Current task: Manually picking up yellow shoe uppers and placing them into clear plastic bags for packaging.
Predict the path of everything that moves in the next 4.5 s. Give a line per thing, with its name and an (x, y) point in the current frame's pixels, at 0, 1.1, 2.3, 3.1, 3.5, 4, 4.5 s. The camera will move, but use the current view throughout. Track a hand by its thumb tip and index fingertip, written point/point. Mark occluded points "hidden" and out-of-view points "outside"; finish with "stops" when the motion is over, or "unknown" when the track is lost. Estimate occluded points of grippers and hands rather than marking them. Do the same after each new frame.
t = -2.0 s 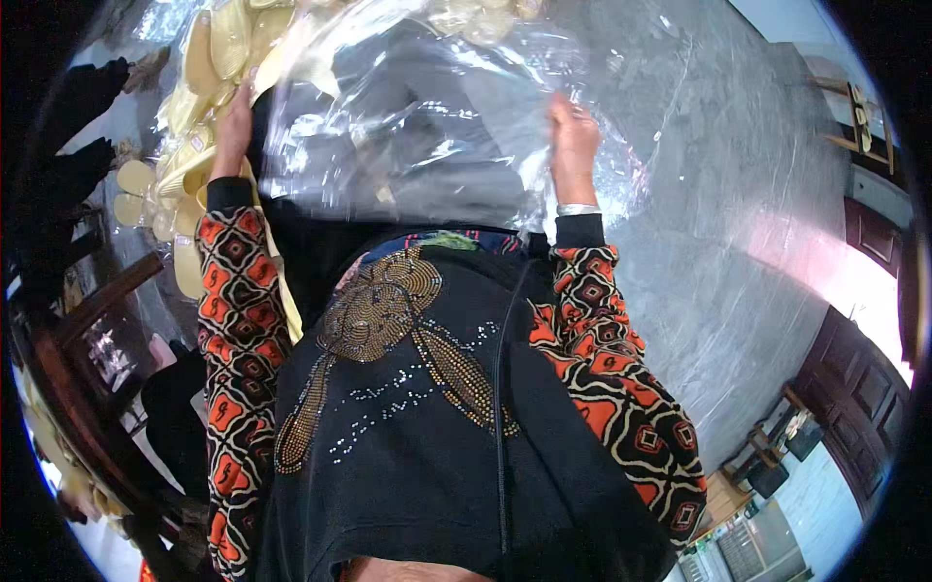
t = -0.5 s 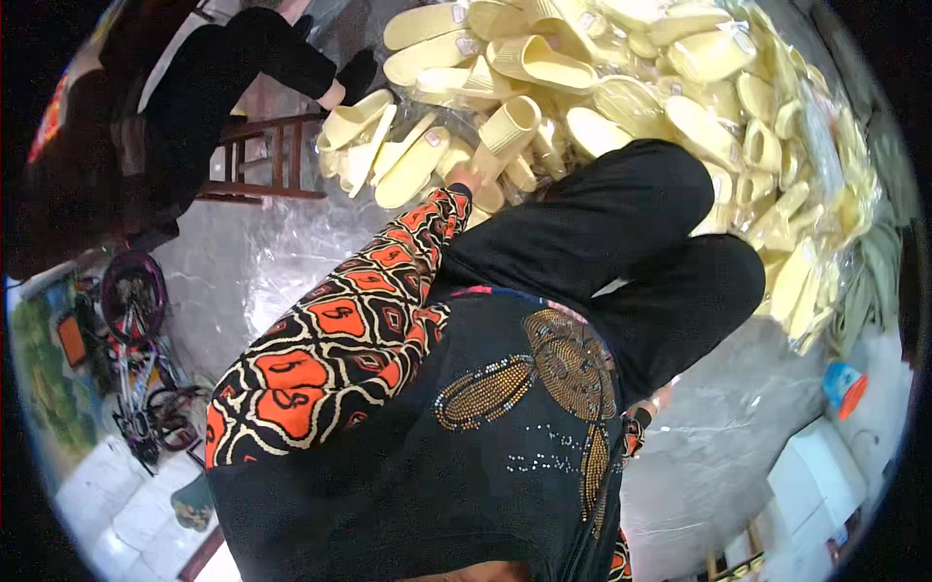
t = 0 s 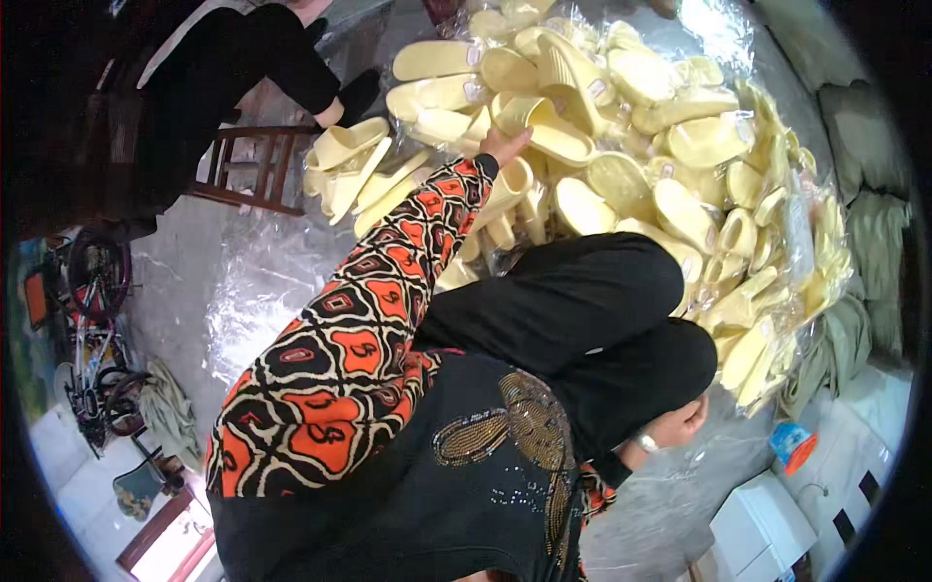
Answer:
right hand: (699, 403)/(705, 398) (707, 356)/(709, 355) (710, 389)/(712, 382) (705, 359)/(708, 360) (712, 361)/(714, 355) (727, 374)/(728, 370) (731, 394)/(733, 393)

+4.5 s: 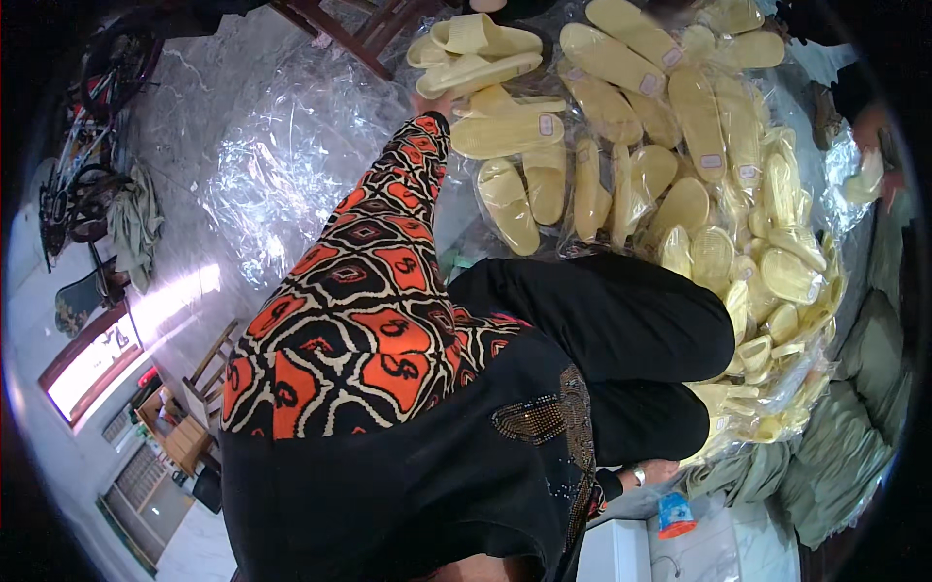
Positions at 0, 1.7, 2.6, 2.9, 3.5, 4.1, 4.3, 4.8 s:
pair of yellow slippers: (507, 128) (507, 128) (510, 128) (519, 117) (697, 183) (723, 246) (713, 228) (726, 252)
clear plastic bag: (507, 128) (507, 128) (510, 130) (519, 120) (742, 257) (752, 379) (748, 390) (756, 418)
right hand: (673, 464)/(674, 463) (663, 425)/(671, 433) (664, 467)/(669, 468) (668, 460)/(671, 463) (750, 398)/(766, 395) (747, 353)/(747, 345) (771, 386)/(769, 385) (793, 437)/(795, 437)

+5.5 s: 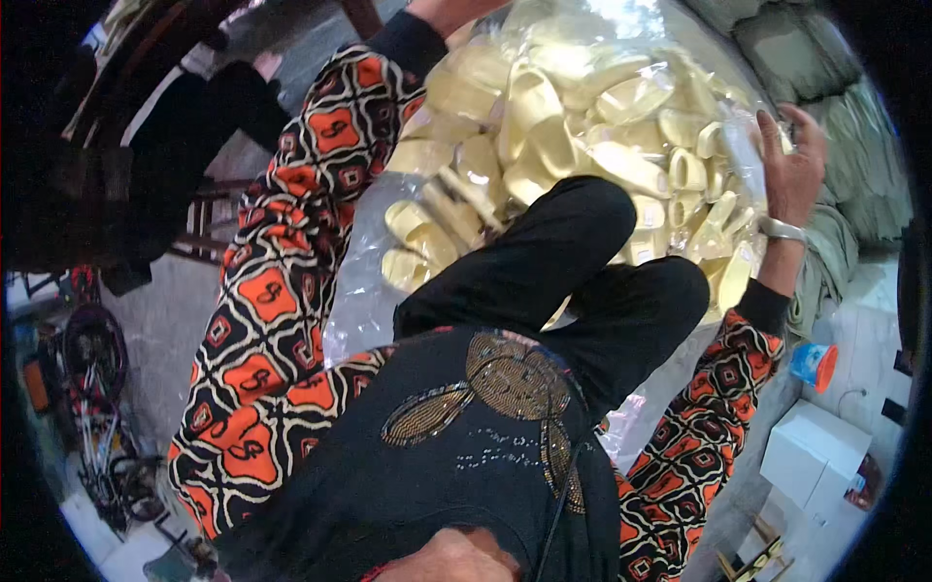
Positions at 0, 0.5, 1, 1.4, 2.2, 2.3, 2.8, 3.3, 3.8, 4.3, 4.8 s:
clear plastic bag: (612, 73) (617, 106) (759, 239) (739, 287) (642, 168) (643, 178) (648, 157) (602, 128) (604, 173) hidden hidden
pair of yellow slippers: (463, 207) (463, 207) (463, 207) (472, 205) (546, 72) (578, 68) (593, 117) (561, 122) (564, 149) (516, 183) (516, 183)
clear plastic bag: (463, 207) (463, 207) (463, 207) (472, 204) (526, 54) (558, 52) (593, 106) (576, 114) (578, 141) (600, 92) (672, 92)
left hand: outside (562, 34)/(560, 34) (466, 214)/(463, 214) (476, 199)/(473, 200) (440, 27)/(470, 20) (461, 18)/(494, 14) (503, 69)/(521, 75) (559, 25)/(562, 28) (589, 42)/(611, 62) outside outside
right hand: (757, 106)/(774, 103) (729, 133)/(727, 122) (805, 258)/(803, 257) (795, 279)/(793, 280) (681, 167)/(678, 143) (665, 160)/(657, 158) (660, 137)/(656, 144) (638, 111)/(640, 113) (663, 172)/(661, 167) (705, 153)/(723, 170) (814, 169)/(816, 153)

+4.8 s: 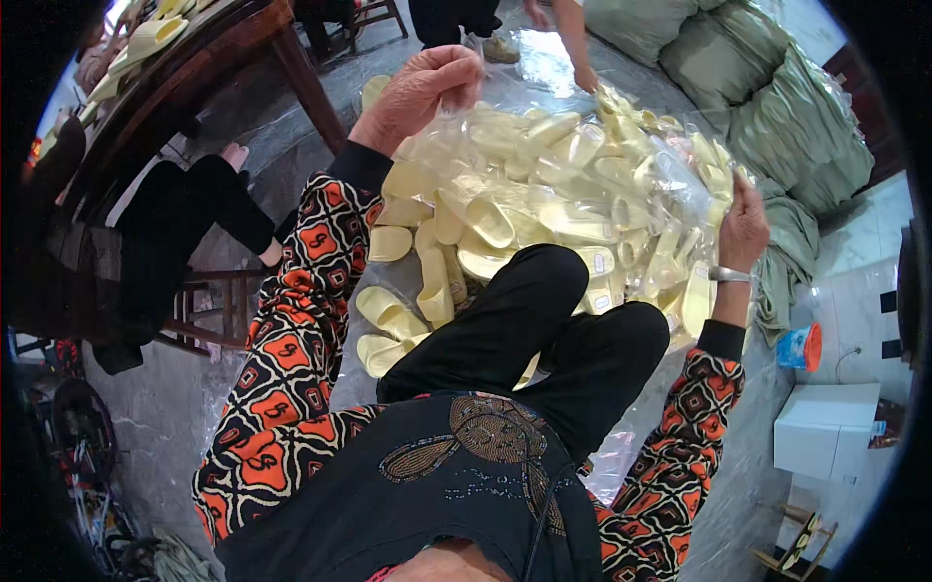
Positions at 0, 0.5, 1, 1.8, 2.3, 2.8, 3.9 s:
clear plastic bag: (575, 167) (587, 206) (587, 192) (642, 211) (687, 401) (589, 467) hidden
left hand: (465, 64)/(475, 76) (564, 108)/(568, 117) (548, 86)/(554, 88) (615, 187)/(642, 134) (498, 182)/(495, 178) (511, 211)/(507, 211) (503, 224)/(505, 209)
right hand: (733, 185)/(734, 169) (654, 197)/(635, 174) (634, 254)/(687, 172) (682, 191)/(685, 186) (764, 391)/(757, 397) (561, 500)/(558, 504) (622, 418)/(626, 417)

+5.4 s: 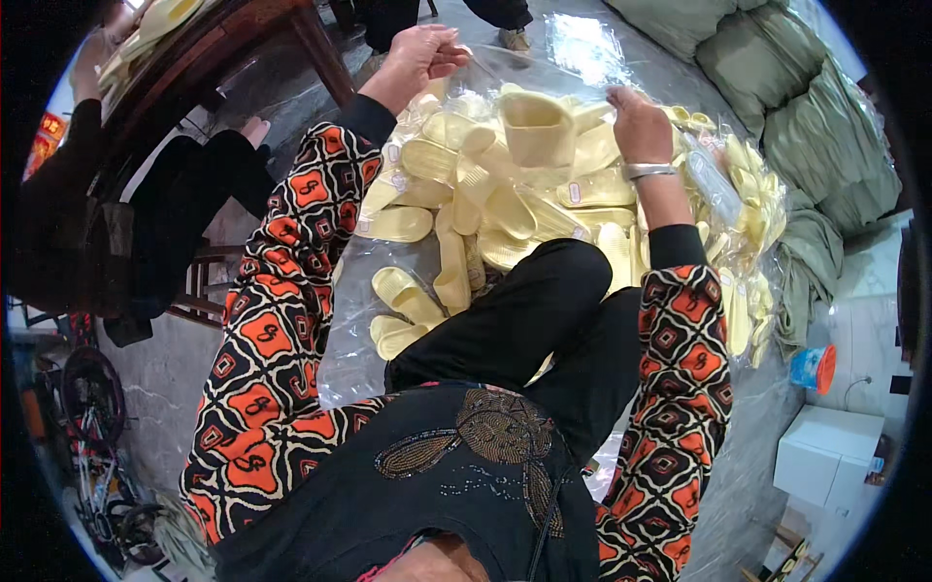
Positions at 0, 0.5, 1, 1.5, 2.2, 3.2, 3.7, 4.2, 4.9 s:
pair of yellow slippers: (536, 131) (517, 150) (517, 150) (517, 150) (517, 150) (517, 150) hidden hidden hidden
clear plastic bag: (536, 105) (532, 83) (629, 144) (740, 269) (735, 309) (641, 223) hidden hidden hidden
pair of yellow slippers: (527, 236) (527, 236) (527, 236) (527, 236) (512, 218) (542, 233) (527, 239) (526, 214) (526, 213)
clear plastic bag: (527, 236) (527, 236) (527, 236) (527, 236) (516, 220) (561, 232) (562, 222) (549, 202) (555, 196)
left hand: (453, 28)/(455, 33) outside (575, 52)/(582, 53) (511, 227)/(506, 237) (494, 191)/(487, 182) (563, 276)/(564, 262) (539, 291)/(523, 261) (510, 264)/(506, 244) (507, 230)/(511, 227)
right hand: (618, 97)/(612, 92) (659, 63)/(647, 42) (675, 171)/(683, 146) (761, 283)/(761, 279) (777, 322)/(774, 319) (651, 197)/(681, 188) (629, 193)/(640, 183) (604, 160)/(614, 142) (602, 151)/(615, 130)

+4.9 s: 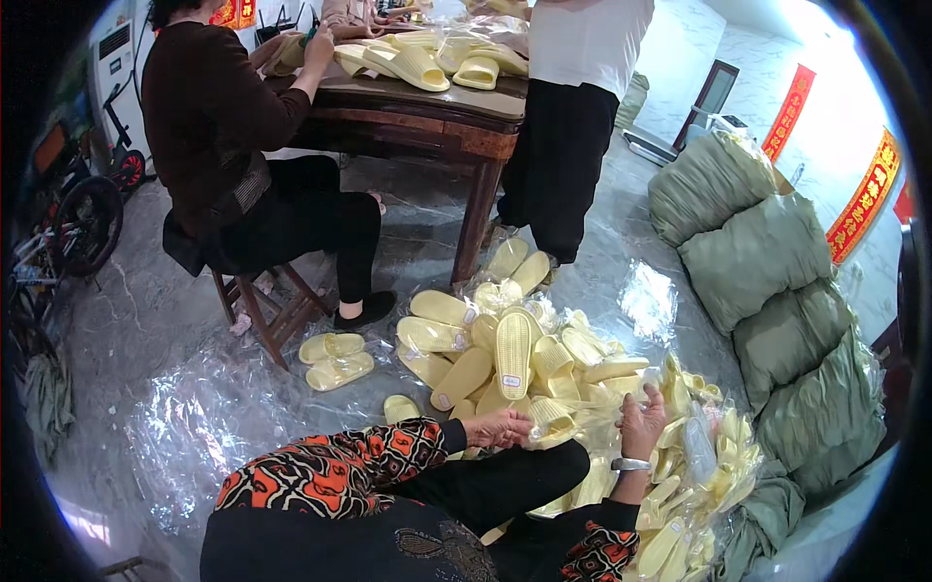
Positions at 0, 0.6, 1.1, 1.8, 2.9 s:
pair of yellow slippers: (556, 419) (558, 415) (536, 404) (522, 438) (522, 438)
clear plastic bag: (582, 416) (587, 413) (573, 408) (591, 401) (638, 422)
left hand: (529, 424)/(532, 423) (535, 407)/(531, 412) (501, 372)/(504, 368) (516, 393)/(521, 378) (521, 321)/(539, 311)
right hand: (630, 397)/(645, 385) (644, 407)/(659, 398) (655, 400)/(663, 394) (665, 395)/(672, 393) (679, 411)/(672, 404)

